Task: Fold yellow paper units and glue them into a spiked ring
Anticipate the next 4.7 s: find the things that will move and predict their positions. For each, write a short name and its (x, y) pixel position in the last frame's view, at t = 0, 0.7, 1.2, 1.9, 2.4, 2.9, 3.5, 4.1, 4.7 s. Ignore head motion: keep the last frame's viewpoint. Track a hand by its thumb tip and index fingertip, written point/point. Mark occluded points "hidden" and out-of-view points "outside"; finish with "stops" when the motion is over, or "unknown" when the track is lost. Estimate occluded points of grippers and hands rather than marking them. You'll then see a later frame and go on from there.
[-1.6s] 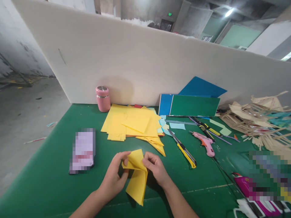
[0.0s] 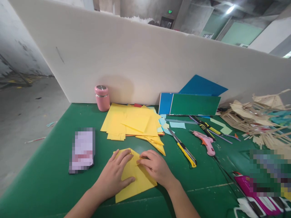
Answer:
left hand: (132, 175)/(134, 157) (134, 176)/(137, 156) (134, 176)/(137, 156) (132, 176)/(135, 162) (131, 170)/(134, 162) (131, 169)/(134, 162) (131, 169)/(134, 162) (124, 156)/(119, 144) (121, 154)/(119, 148)
right hand: (142, 160)/(136, 164) (140, 163)/(134, 166) (140, 163)/(133, 166) (138, 164)/(133, 166) (137, 161)/(134, 165) (135, 160)/(131, 161) (149, 160)/(153, 171) (137, 163)/(134, 158) (137, 162)/(131, 158)

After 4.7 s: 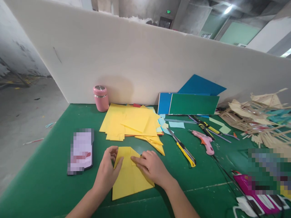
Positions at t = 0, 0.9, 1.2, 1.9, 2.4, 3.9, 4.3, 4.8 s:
left hand: (120, 155)/(118, 149) (121, 161)/(128, 163) (130, 166)/(132, 169) (130, 166)/(131, 171) (130, 166)/(132, 170) (118, 176)/(127, 176) (117, 168)/(124, 170) (120, 165)/(128, 168)
right hand: (136, 162)/(130, 158) (135, 163)/(129, 158) (134, 165)/(131, 161) (135, 165)/(131, 161) (135, 165)/(131, 163) (139, 162)/(128, 150) (130, 165)/(130, 148) (130, 166)/(131, 162)

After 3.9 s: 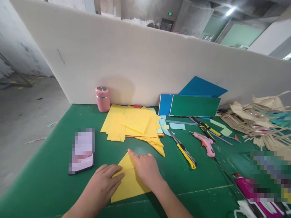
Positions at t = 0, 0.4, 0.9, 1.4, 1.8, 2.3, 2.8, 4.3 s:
yellow paper sheet: (130, 178) (130, 179) (130, 178) (130, 179) (131, 180) (132, 181) (131, 181) (136, 178)
left hand: (119, 177)/(127, 177) (118, 168)/(124, 171) (120, 166)/(128, 169) (123, 165)/(130, 165) (121, 167)/(126, 173) (122, 165)/(134, 154) (124, 164)/(135, 155) (129, 170)/(137, 161)
right hand: (139, 163)/(129, 150) (130, 166)/(130, 149) (131, 167)/(131, 163) (132, 165)/(130, 168) (132, 166)/(130, 169) (133, 165)/(131, 170) (133, 165)/(130, 168) (144, 158)/(136, 159)

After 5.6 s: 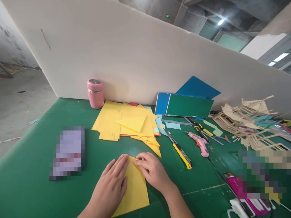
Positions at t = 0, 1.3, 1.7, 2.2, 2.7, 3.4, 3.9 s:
right hand: (139, 163)/(131, 164) (139, 165)/(133, 167) (137, 165)/(132, 167) (138, 165)/(134, 169) (139, 165)/(135, 169) (145, 163)/(134, 162) (149, 161)/(136, 158)

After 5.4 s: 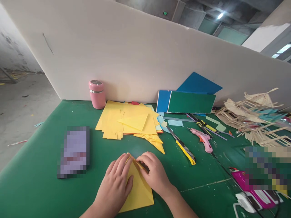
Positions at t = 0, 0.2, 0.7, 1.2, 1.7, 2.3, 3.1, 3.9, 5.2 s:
yellow paper sheet: (137, 183) (137, 184) (136, 184) (131, 185) stops
left hand: (130, 173)/(134, 159) (130, 173)/(134, 160) (130, 175)/(133, 164) (124, 169)/(127, 161) (121, 164)/(125, 160) (116, 160)/(118, 155) (121, 166)/(126, 167) (120, 168)/(125, 169) (117, 166)/(125, 168)
right hand: (142, 163)/(136, 164) (135, 170)/(133, 167) (138, 164)/(128, 160) (137, 163)/(128, 156) (143, 165)/(132, 167) (140, 167)/(126, 160) (141, 166)/(128, 158) (141, 166)/(127, 158) (142, 166)/(128, 153)

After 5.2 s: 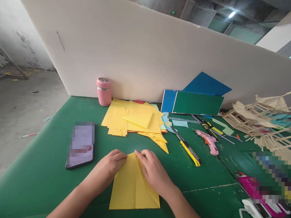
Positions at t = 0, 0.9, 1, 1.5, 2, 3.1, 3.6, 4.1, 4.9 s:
yellow paper sheet: (134, 182) (134, 181) (134, 181) (134, 182) (136, 183) (145, 155) (139, 158) (137, 160) (135, 163)
left hand: (121, 161)/(129, 164) (119, 159)/(124, 166) (118, 159)/(123, 165) (123, 158)/(122, 156) (131, 169)/(133, 168) (127, 179)/(136, 186) (127, 187)/(143, 177) (137, 181)/(146, 179) (140, 188)/(144, 181)
right hand: (145, 163)/(132, 149) (144, 165)/(128, 156) (145, 166)/(128, 155) (146, 164)/(132, 150) (144, 161)/(135, 151) (135, 173)/(125, 157) (155, 150)/(147, 142) (144, 171)/(141, 144) (148, 156)/(145, 145)

